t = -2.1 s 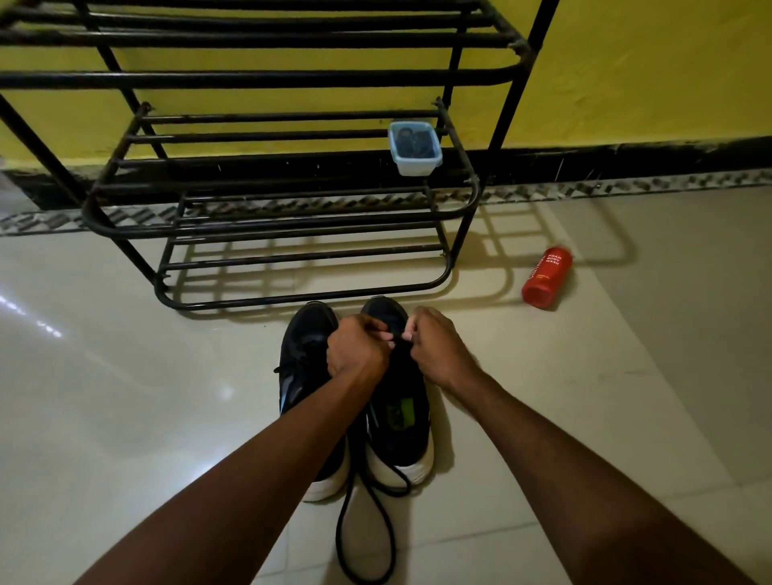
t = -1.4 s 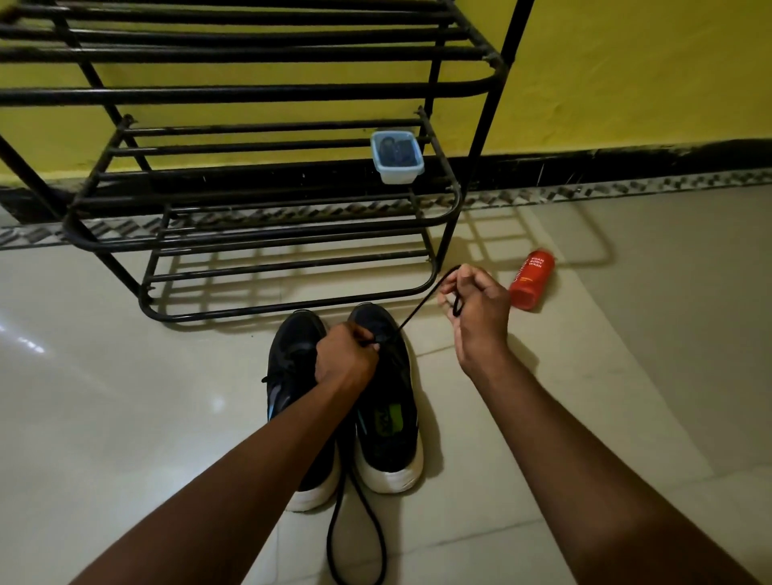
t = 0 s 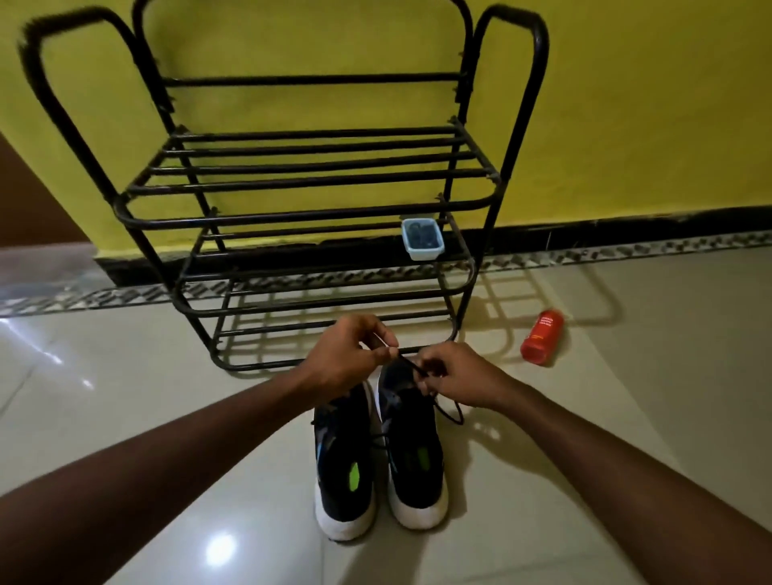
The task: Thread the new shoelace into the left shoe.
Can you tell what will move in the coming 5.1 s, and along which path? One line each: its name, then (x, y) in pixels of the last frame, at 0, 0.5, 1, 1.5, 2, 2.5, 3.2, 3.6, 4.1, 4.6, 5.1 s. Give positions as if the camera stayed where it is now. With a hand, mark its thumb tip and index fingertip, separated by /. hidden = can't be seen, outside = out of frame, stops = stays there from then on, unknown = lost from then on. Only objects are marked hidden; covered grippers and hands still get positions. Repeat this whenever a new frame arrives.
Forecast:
black shoelace: (422, 376) (436, 398) (439, 399) (458, 408) (436, 396) (457, 437) (460, 456) (462, 460) (472, 418) (467, 415) (467, 414)
left hand: (395, 349)/(394, 347) (406, 346)/(410, 349) (414, 343)/(417, 347) (439, 352)/(443, 354) (349, 354)/(351, 359) (390, 361)/(395, 358) (417, 416)/(400, 390) (408, 404)/(390, 392) (392, 401)/(396, 402) (389, 400)/(398, 398) (377, 392)/(385, 390)
right hand: (427, 383)/(421, 383) (468, 391)/(450, 391) (460, 395)/(484, 402) (449, 391)/(449, 360) (475, 343)/(472, 337) (399, 372)/(400, 350) (416, 375)/(415, 381) (409, 388)/(406, 387) (405, 396)/(400, 396) (405, 394)/(400, 399) (393, 398)/(391, 392)

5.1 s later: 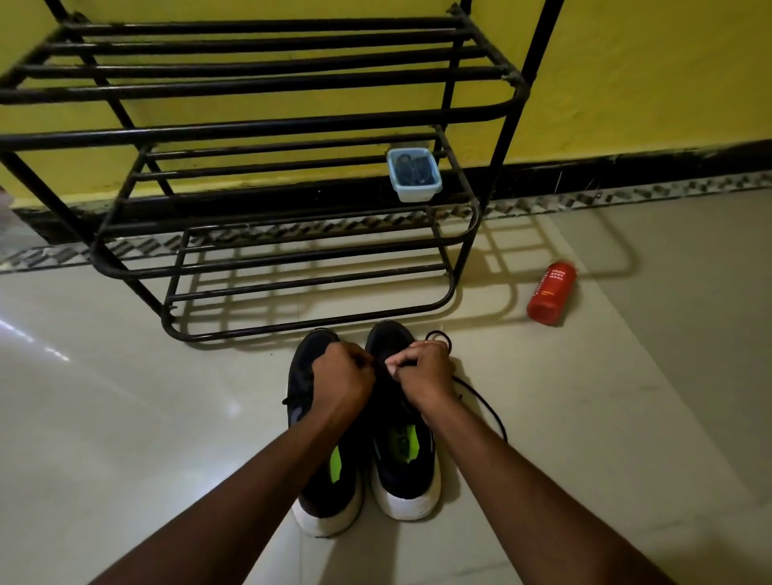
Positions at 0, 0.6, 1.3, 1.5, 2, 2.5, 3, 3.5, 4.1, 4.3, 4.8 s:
black shoelace: (468, 386) (468, 387) (486, 404) (488, 406) (359, 360) (429, 386) (433, 353) (372, 306) (344, 286) (357, 269) (361, 272)
left hand: (362, 364)/(371, 361) (373, 356)/(368, 362) (358, 304)/(351, 306) (360, 335)/(354, 319) (353, 327)/(349, 287) (392, 311)/(366, 332) (369, 233)/(374, 277) (284, 165)/(391, 127) outside outside outside
right hand: (381, 368)/(379, 363) (388, 367)/(386, 367) (394, 407)/(408, 375) (400, 405)/(415, 377) (407, 411)/(418, 389) (441, 391)/(436, 386) (457, 295)/(453, 299) (467, 216)/(465, 195) (452, 49)/(432, 120) outside/(421, 58) outside

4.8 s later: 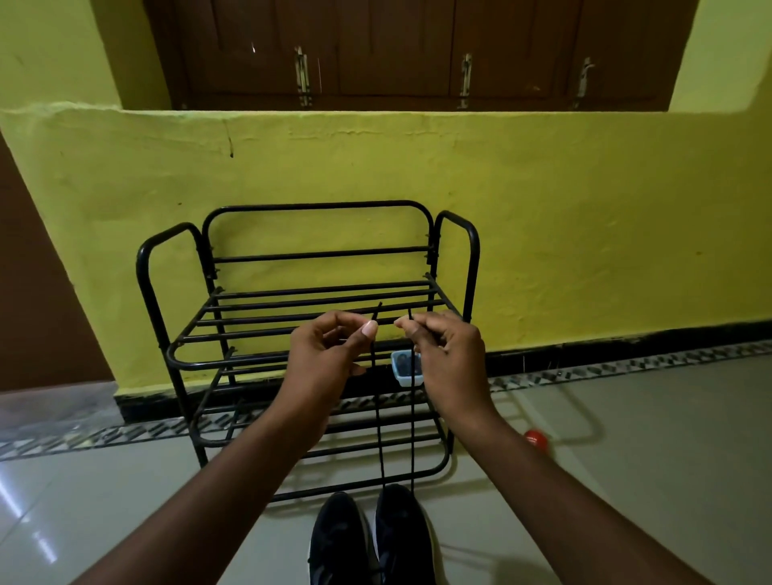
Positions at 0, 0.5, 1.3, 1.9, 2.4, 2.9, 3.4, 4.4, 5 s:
black shoelace: (379, 428) (382, 430) (435, 514) (401, 516) (402, 516) (444, 520) (417, 444) (416, 428) (418, 445)
left hand: (369, 326)/(371, 326) (370, 325)/(374, 327) (360, 436)/(388, 436) (392, 539)/(389, 510) (392, 541)/(391, 512) (379, 429)/(378, 417) (375, 347)/(379, 349) (384, 335)/(388, 333) (370, 348)/(378, 349)
right hand: (407, 320)/(402, 318) (406, 323)/(420, 311) (419, 412)/(409, 413) (421, 519)/(404, 512) (427, 513)/(415, 505) (423, 428)/(420, 418) (415, 337)/(422, 318) (405, 330)/(421, 319) (410, 345)/(423, 335)

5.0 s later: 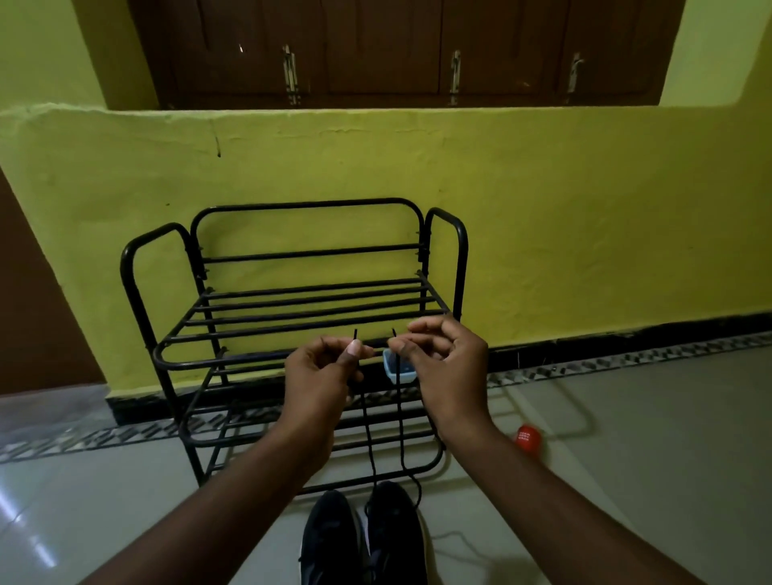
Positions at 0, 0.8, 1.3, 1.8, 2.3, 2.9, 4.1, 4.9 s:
black shoelace: (402, 440) (393, 477) (371, 472) stops
left hand: (354, 344)/(362, 344) (369, 501)/(373, 485) (385, 527)/(379, 527) (375, 521)/(379, 518) (374, 518)/(372, 519) (375, 520)/(376, 520) (360, 487)/(363, 483) (382, 497)/(349, 515)
right hand: (393, 340)/(407, 330) (413, 488)/(405, 485) (395, 518)/(391, 500) (389, 517)/(384, 492) (388, 522)/(372, 489) (386, 522)/(397, 498) (408, 557)/(406, 536) (408, 561)/(406, 538)

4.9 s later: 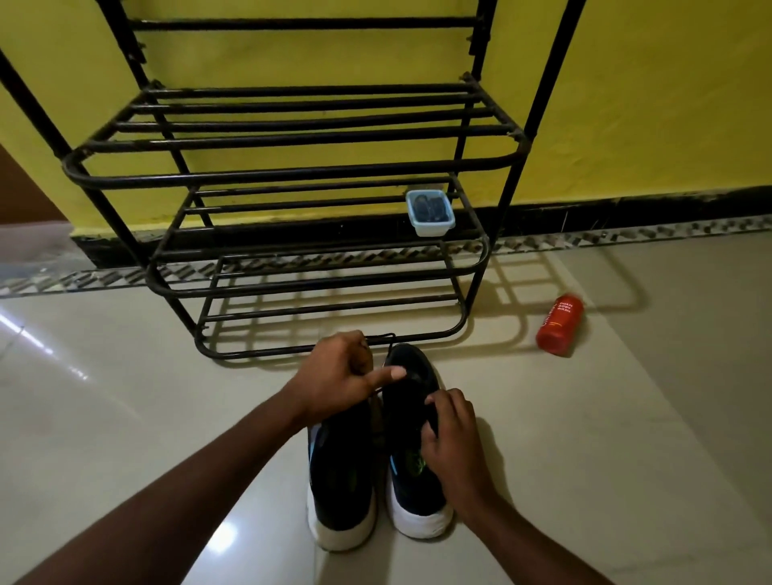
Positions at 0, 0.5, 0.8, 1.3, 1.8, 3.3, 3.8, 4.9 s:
black shoelace: (386, 339) (381, 340) (393, 339) (362, 325) (368, 327) (421, 392) stops
left hand: (404, 370)/(361, 386) (383, 389)/(386, 362) (389, 359)/(388, 354) (335, 323)/(345, 315) (276, 375)/(285, 373) (415, 396)/(406, 397) (417, 391)/(405, 399) (419, 393)/(408, 386)
right hand: (425, 427)/(424, 406) (421, 428)/(423, 407) (417, 421)/(427, 403) (382, 331)/(391, 307) (428, 305)/(424, 300) (439, 405)/(434, 393) stops

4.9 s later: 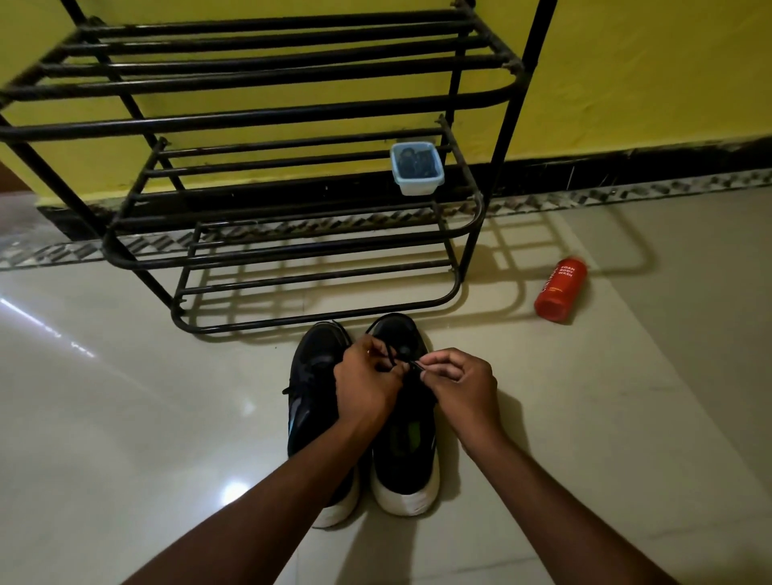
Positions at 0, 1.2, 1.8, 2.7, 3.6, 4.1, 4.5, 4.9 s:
black shoelace: (410, 363) (445, 367) (446, 369) (450, 312) (438, 316) (448, 305) (434, 326) (443, 348)
left hand: (405, 366)/(392, 359) (406, 375)/(379, 340) (399, 372)/(377, 341) (447, 326)/(447, 322) (434, 292)/(441, 295) (414, 272)/(424, 275) (401, 327)/(386, 298) (390, 386)/(381, 385)
right hand: (425, 376)/(421, 366) (467, 338)/(462, 317) (446, 378)/(449, 375) (463, 301)/(465, 307) (483, 336)/(470, 303) (473, 344)/(461, 359) (464, 358)/(450, 373) (435, 361)/(431, 362)

